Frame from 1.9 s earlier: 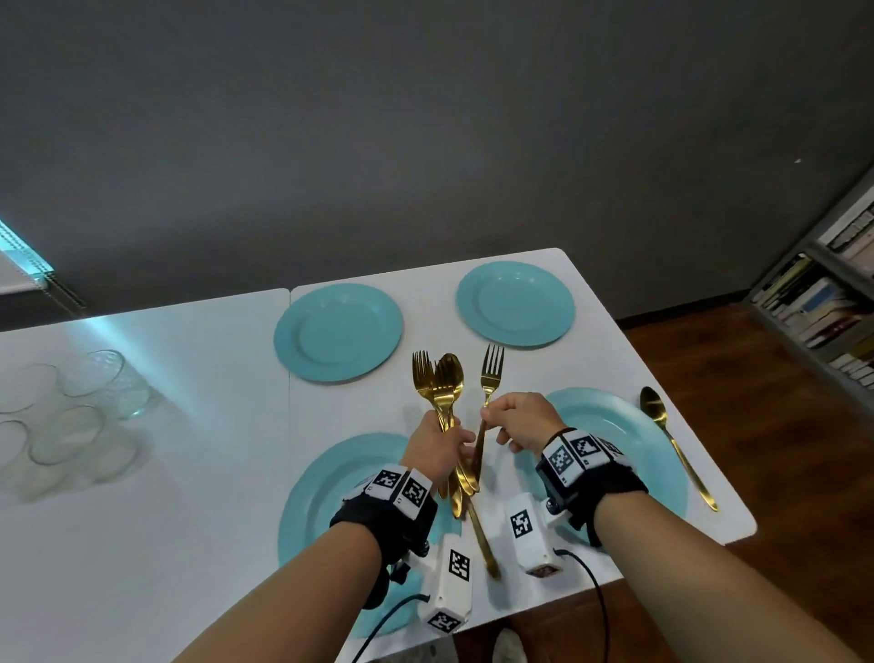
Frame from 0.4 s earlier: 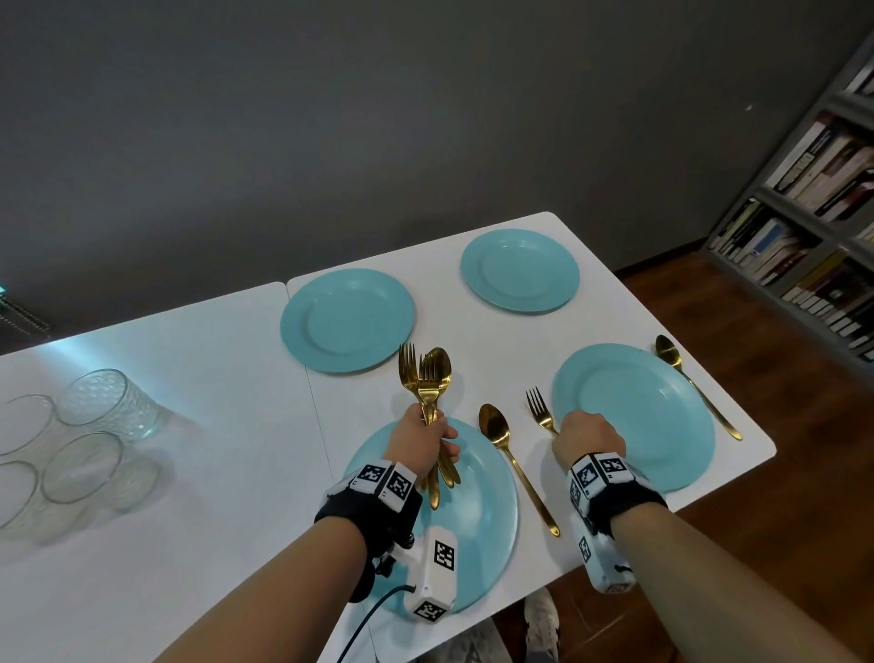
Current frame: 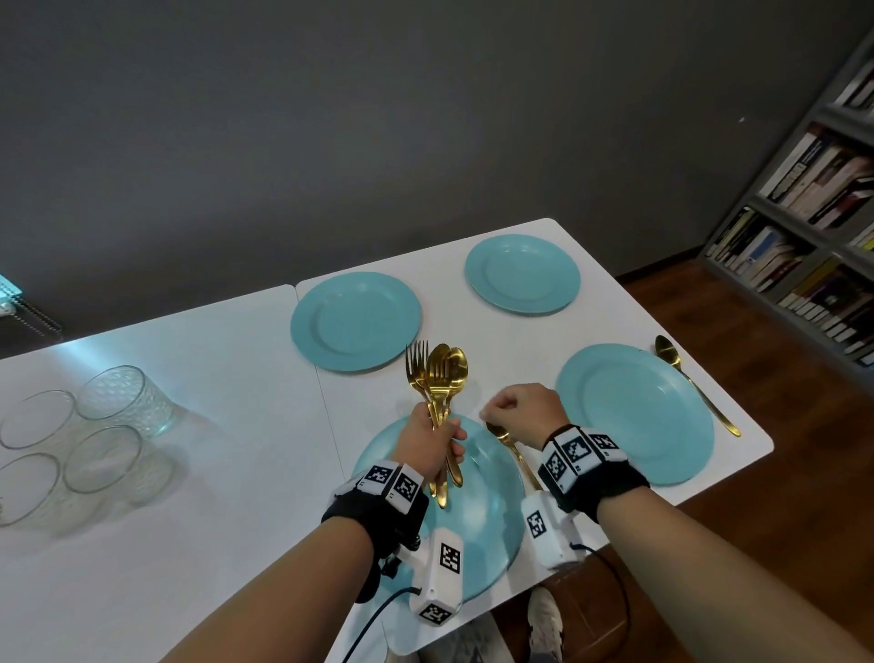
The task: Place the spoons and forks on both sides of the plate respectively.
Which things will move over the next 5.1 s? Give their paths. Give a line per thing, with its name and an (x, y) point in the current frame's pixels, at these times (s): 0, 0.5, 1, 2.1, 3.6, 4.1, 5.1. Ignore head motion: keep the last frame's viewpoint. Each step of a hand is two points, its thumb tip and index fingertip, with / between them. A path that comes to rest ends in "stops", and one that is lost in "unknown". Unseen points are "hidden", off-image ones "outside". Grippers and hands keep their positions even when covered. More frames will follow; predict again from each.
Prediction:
gold fork: hidden (460, 381) (478, 355) (311, 554) (331, 556) (328, 554) (317, 571)
bunch of gold forks and spoons: (438, 406) (444, 393) (448, 374) (232, 450) (240, 463) (237, 462) (270, 432)
left hand: (452, 416)/(449, 414) (469, 417)/(459, 407) (460, 390)/(466, 382) (236, 461)/(248, 462) (241, 476)/(255, 479) (239, 474)/(255, 477) (279, 443)/(294, 447)
right hand: (481, 409)/(483, 413) (451, 404)/(466, 410) (466, 355)/(472, 363) (319, 533)/(321, 538) (338, 530)/(359, 512) (338, 526)/(354, 510) (287, 474)/(273, 454)

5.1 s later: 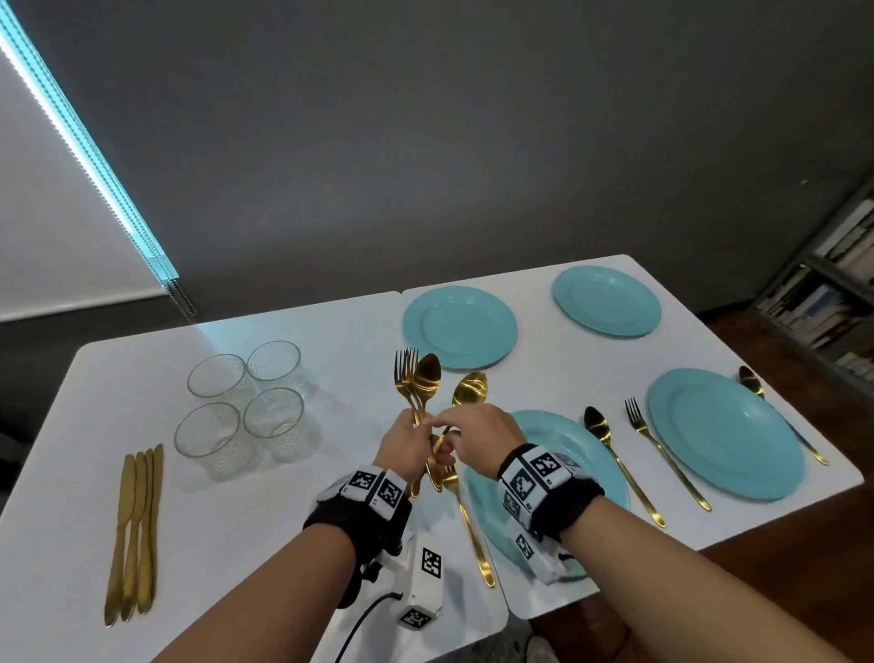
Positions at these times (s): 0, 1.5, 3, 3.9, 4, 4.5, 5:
gold spoon: (460, 407) (671, 300) (648, 281) (653, 287) stops
gold fork: hidden hidden hidden (544, 273) (546, 271) (561, 264) (547, 316)
bunch of gold forks and spoons: (418, 403) (544, 289) (534, 288) (538, 292) (539, 290) hidden hidden
left hand: (428, 413)/(435, 420) (550, 293)/(554, 297) (540, 288)/(543, 294) (541, 289)/(548, 307) (539, 290)/(548, 300) (518, 292)/(525, 300) (510, 285)/(513, 291)
right hand: (442, 437)/(426, 420) (662, 310)/(675, 315) (641, 285)/(663, 296) (548, 287)/(537, 293) (549, 286)/(539, 292) (566, 262)/(560, 268) (537, 313)/(549, 315)

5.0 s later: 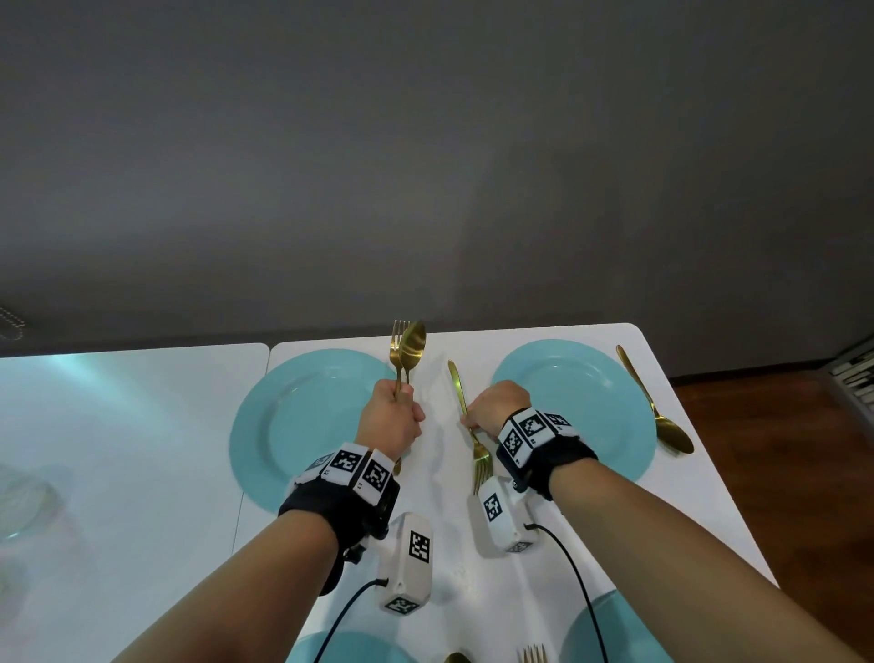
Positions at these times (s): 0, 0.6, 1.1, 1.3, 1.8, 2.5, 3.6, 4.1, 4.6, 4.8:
gold fork: (468, 424) (461, 418) (467, 408) (472, 407) (482, 413) (469, 401) stops
gold spoon: (407, 383) (396, 387) (396, 395) (398, 395) (401, 400) (415, 404) (424, 423) (417, 419) (395, 425) (384, 428)
gold fork: (397, 383) (388, 387) (388, 395) (389, 395) (393, 400) (385, 402) (335, 385) (328, 389) (342, 413) (301, 445)
left hand: (403, 381)/(410, 387) (393, 385)/(402, 393) (394, 393)/(401, 400) (394, 394)/(403, 402) (395, 406)/(404, 406) (387, 413)/(398, 410) (330, 399)/(339, 394) (326, 400)/(331, 397) (325, 438)/(332, 431) (278, 485)/(262, 469)
right hand: (454, 417)/(479, 416) (460, 407)/(478, 413) (461, 403)/(491, 396) (467, 403)/(497, 399) (473, 406)/(501, 399) (418, 398)/(406, 407) (413, 420)/(443, 427) (411, 413)/(437, 421) (327, 415)/(322, 416) (290, 454)/(284, 457)

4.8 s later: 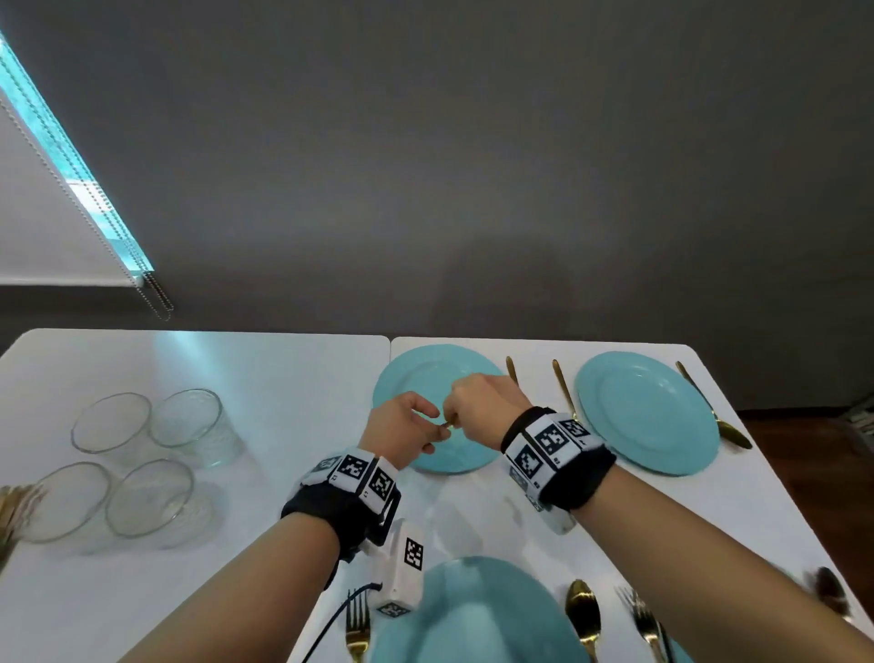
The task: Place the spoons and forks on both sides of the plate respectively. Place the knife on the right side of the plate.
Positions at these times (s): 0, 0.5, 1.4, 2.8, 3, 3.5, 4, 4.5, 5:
gold fork: (458, 404) (385, 463) (345, 407) (367, 407) (369, 393) stops
bunch of gold knives: (11, 517) (11, 517) (11, 517) (11, 517) (11, 517) (11, 517) outside outside outside
left hand: (446, 431)/(437, 417) (277, 395)/(279, 389) (260, 378)/(269, 375) (269, 395)/(277, 391) (267, 393)/(275, 388) (65, 405)/(55, 387) outside outside outside
right hand: (462, 405)/(448, 411) (378, 471)/(393, 470) (347, 404)/(349, 406) (363, 405)/(390, 397) (355, 392)/(389, 387) (205, 397)/(232, 401) (42, 508)/(77, 492) (59, 518)/(73, 513) (71, 536)/(99, 523)

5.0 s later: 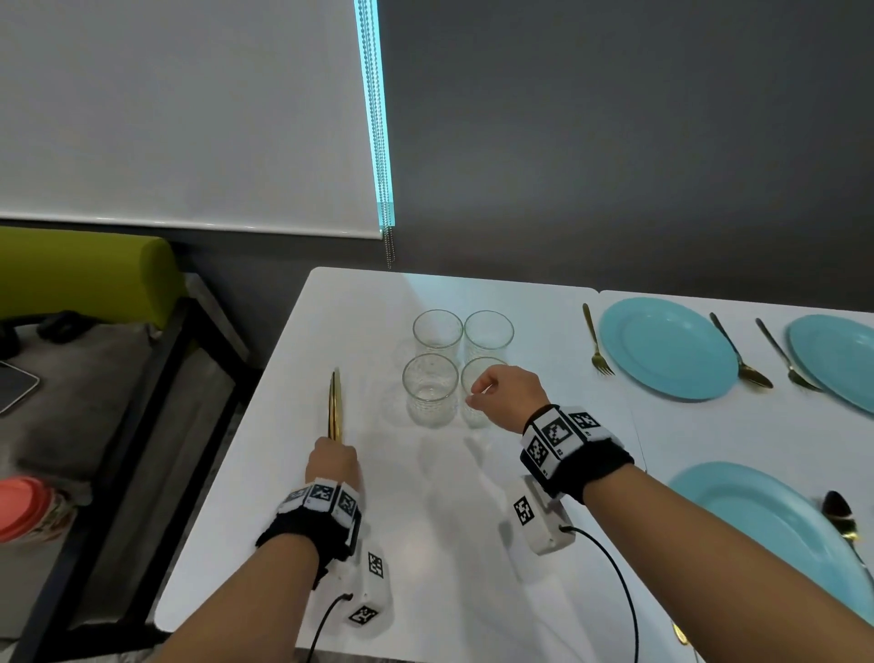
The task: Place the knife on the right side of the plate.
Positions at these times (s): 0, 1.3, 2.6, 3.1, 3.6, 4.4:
bunch of gold knives: (335, 428) (588, 339) (705, 301) (684, 302) (679, 304) (680, 309)
gold knife: hidden (642, 343) (790, 363) (761, 359) (767, 353) (778, 350)
left hand: (341, 452)/(335, 453) (599, 341)/(597, 358) (702, 307)/(710, 304) (682, 307)/(688, 304) (677, 307)/(683, 305) (679, 312)/(683, 310)
right hand: (468, 394)/(475, 390) (614, 357)/(592, 360) (792, 362)/(785, 364) (764, 353)/(767, 353) (765, 349)/(783, 356) (769, 345)/(792, 356)

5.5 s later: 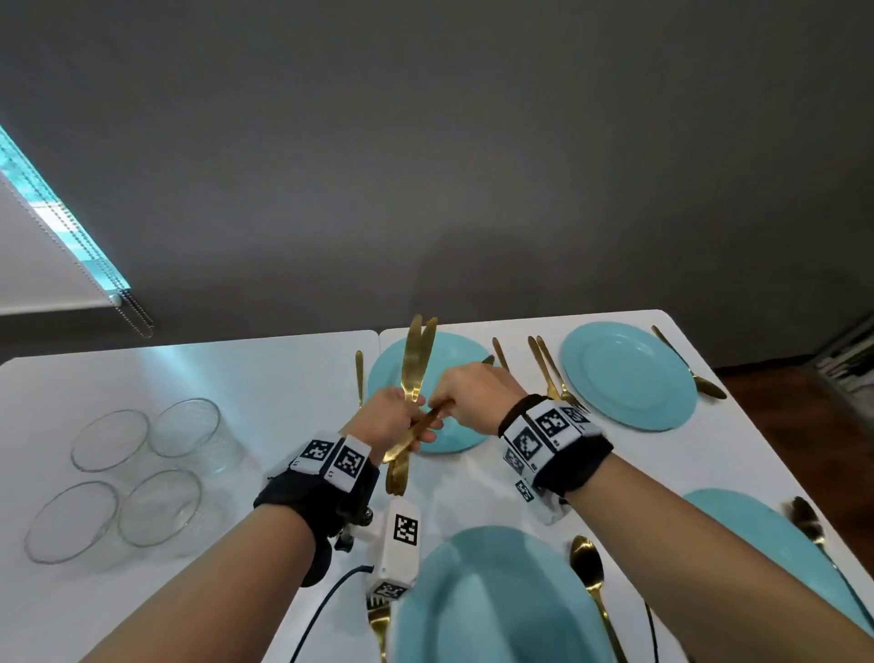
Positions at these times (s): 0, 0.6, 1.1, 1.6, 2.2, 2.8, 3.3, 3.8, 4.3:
bunch of gold knives: (411, 392) (261, 388) (245, 374) (238, 368) (241, 363) (253, 363) (254, 366) (265, 393) (346, 442)
gold knife: (434, 413) (385, 430) (309, 426) (315, 405) (320, 392) (326, 391) (327, 393) (308, 410) (308, 410)
left hand: (416, 412)/(432, 410) (267, 400)/(275, 399) (246, 379)/(254, 376) (237, 368)/(247, 368) (240, 362)/(248, 361) (253, 362)/(261, 360) (254, 365)/(260, 364) (261, 401)/(274, 389) (349, 459)/(362, 457)
right hand: (441, 399)/(430, 408) (385, 425)/(398, 422) (319, 416)/(335, 426) (325, 391)/(346, 361) (334, 389)/(344, 396) (341, 392)/(352, 397) (337, 391)/(352, 394) (341, 381)/(373, 383) (349, 446)/(350, 461)

